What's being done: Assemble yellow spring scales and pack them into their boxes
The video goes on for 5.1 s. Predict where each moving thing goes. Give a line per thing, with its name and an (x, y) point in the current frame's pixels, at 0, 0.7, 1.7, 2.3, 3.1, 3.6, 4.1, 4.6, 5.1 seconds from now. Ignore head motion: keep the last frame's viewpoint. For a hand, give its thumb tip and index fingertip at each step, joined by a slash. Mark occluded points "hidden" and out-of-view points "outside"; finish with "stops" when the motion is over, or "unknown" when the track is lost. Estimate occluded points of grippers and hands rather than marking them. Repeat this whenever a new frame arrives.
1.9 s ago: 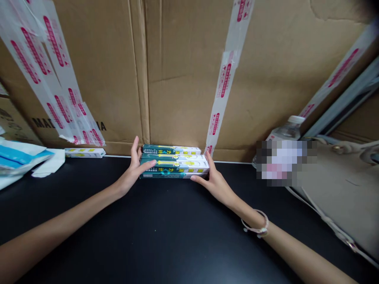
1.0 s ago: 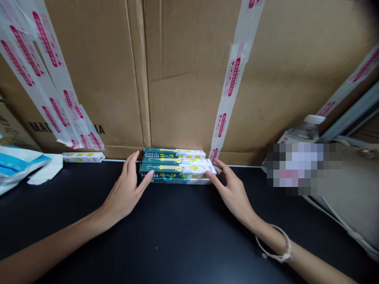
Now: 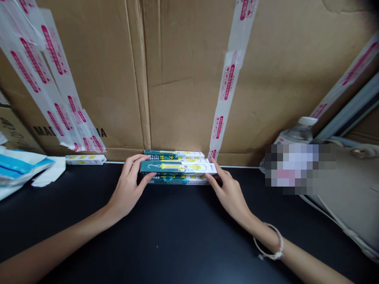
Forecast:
green and white spring scale box: (178, 167) (173, 173) (159, 196) (165, 208) (160, 207) (156, 207) (155, 207) (154, 209) (142, 204)
left hand: (153, 171)/(152, 157) (144, 169)/(141, 159) (173, 216)/(180, 197) (195, 224)/(218, 222) (187, 216)/(214, 213) (183, 213)/(199, 203) (182, 213)/(196, 207) (185, 215)/(199, 206) (176, 207)/(182, 193)
right hand: (207, 174)/(208, 159) (205, 185)/(209, 177) (200, 212)/(210, 210) (215, 199)/(209, 219) (214, 205)/(211, 219) (207, 215)/(200, 196) (213, 216)/(208, 207) (209, 214)/(205, 209) (231, 194)/(227, 195)

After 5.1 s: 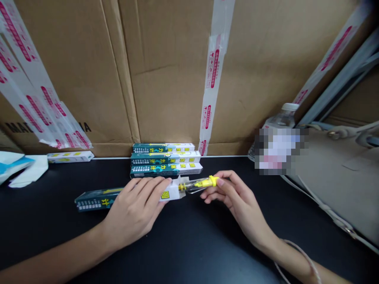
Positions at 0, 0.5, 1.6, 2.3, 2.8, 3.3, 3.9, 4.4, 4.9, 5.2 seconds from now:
green and white spring scale box: (129, 196) (124, 200) (123, 192) (135, 199) (135, 202) (140, 202) (139, 196) (138, 196) (145, 200) (136, 197)
left hand: (164, 196)/(170, 182) (163, 197)/(169, 183) (157, 189)/(163, 178) (161, 198)/(184, 192) (167, 206)/(190, 208) (168, 207)/(195, 216) (163, 203)/(189, 201) (169, 201)/(189, 205) (171, 208)/(195, 208) (166, 204)/(191, 201)
right hand: (216, 179)/(213, 180) (201, 189)/(195, 184) (214, 193)/(207, 185) (192, 208)/(186, 190) (192, 201)/(186, 196) (191, 210)/(188, 197) (193, 205)/(189, 197) (194, 200)/(189, 197) (193, 212)/(193, 200) (190, 230)/(184, 210)

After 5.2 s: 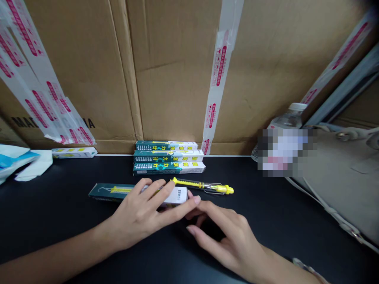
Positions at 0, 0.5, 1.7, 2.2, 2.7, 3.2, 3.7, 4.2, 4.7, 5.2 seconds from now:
green and white spring scale box: (139, 193) (128, 167) (155, 190) (202, 147) (211, 140) (215, 137) (212, 142) (214, 141) (206, 145) (184, 154)
stack of green and white boxes: (169, 159) (169, 159) (169, 159) (169, 159) (169, 159) (170, 159) (166, 160) (157, 163) (140, 170) (127, 176)
left hand: (169, 202)/(195, 199) (150, 173)/(167, 168) (175, 202)/(182, 198) (150, 162)/(151, 142) (152, 165)/(151, 150) (175, 168)/(173, 140) (170, 169)/(171, 145) (160, 177)/(161, 152) (135, 183)/(144, 156) (127, 170)/(136, 160)
right hand: (193, 229)/(187, 208) (197, 213)/(184, 204) (197, 204)/(191, 187) (232, 159)/(232, 147) (237, 155)/(236, 149) (242, 154)/(239, 148) (240, 156)/(240, 147) (239, 154)/(241, 146) (232, 154)/(234, 148) (208, 152)/(209, 146)

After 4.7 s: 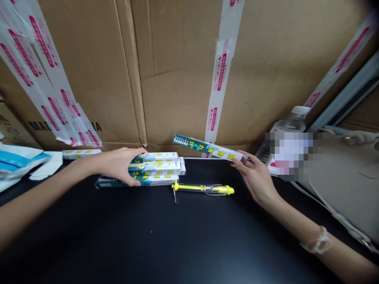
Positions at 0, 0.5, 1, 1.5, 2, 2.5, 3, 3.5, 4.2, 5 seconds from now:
green and white spring scale box: (208, 148) (186, 156) stops
yellow spring scale: (203, 189) (203, 189) (199, 196) (185, 198) (182, 199) (182, 199) (182, 199) hidden hidden hidden
stack of green and white boxes: (143, 171) (132, 176) (132, 177) (132, 177) (134, 177) (134, 168) stops
green and white spring scale box: hidden (139, 163) (138, 163) (137, 162) (131, 153) (125, 145) (153, 197) (153, 201) (153, 198) (152, 195)
left hand: (139, 184)/(148, 158) (131, 171)/(139, 162) (137, 161)/(139, 163) (139, 158)/(143, 159) (135, 151)/(139, 149) (131, 144)/(138, 140) (168, 203)/(168, 186) (163, 202)/(163, 186) (164, 203)/(161, 186) (164, 199)/(160, 186)
right hand: (234, 157)/(236, 151) (210, 155)/(211, 149) (213, 182)/(204, 176) (192, 201)/(186, 190) (156, 184)/(168, 165) (159, 173)/(169, 154) (198, 199)/(200, 184) (197, 210)/(196, 191) (207, 193)/(199, 187) (213, 194)/(206, 196)

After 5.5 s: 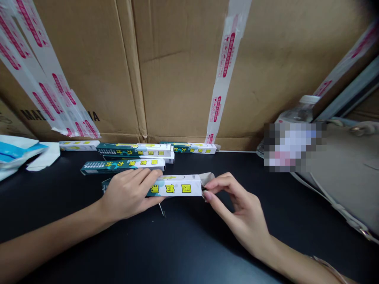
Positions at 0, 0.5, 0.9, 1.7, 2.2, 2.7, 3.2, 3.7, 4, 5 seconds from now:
right hand: (208, 193)/(207, 191) (205, 191)/(208, 195) (209, 186)/(207, 197) (210, 189)/(213, 207) (209, 189)/(207, 194) (208, 189)/(207, 195) (207, 189)/(203, 197) (201, 193)/(196, 192) (197, 189)/(201, 202) (210, 181)/(204, 173)

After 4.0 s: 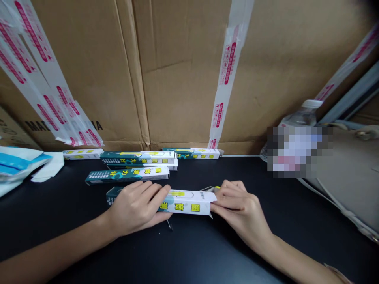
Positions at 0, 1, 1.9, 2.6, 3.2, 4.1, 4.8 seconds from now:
yellow spring scale: (213, 189) (213, 189) (213, 189) (213, 189) (199, 208) stops
green and white spring scale box: (160, 200) (157, 195) (146, 177) (157, 180) (164, 183) (173, 179) (175, 181)
yellow spring scale: hidden (217, 188) (220, 164) (189, 192) (191, 198) stops
left hand: (170, 205)/(168, 188) (171, 199)/(165, 183) (147, 178)/(154, 165) (163, 185)/(162, 169) (169, 193)/(169, 174) (164, 187)/(167, 172) (157, 180)/(166, 171)
right hand: (204, 199)/(208, 213) (217, 192)/(210, 182) (238, 164)/(232, 164) (208, 191)/(203, 183) (208, 214)/(203, 192) (219, 183)/(220, 168) (219, 190)/(214, 176)

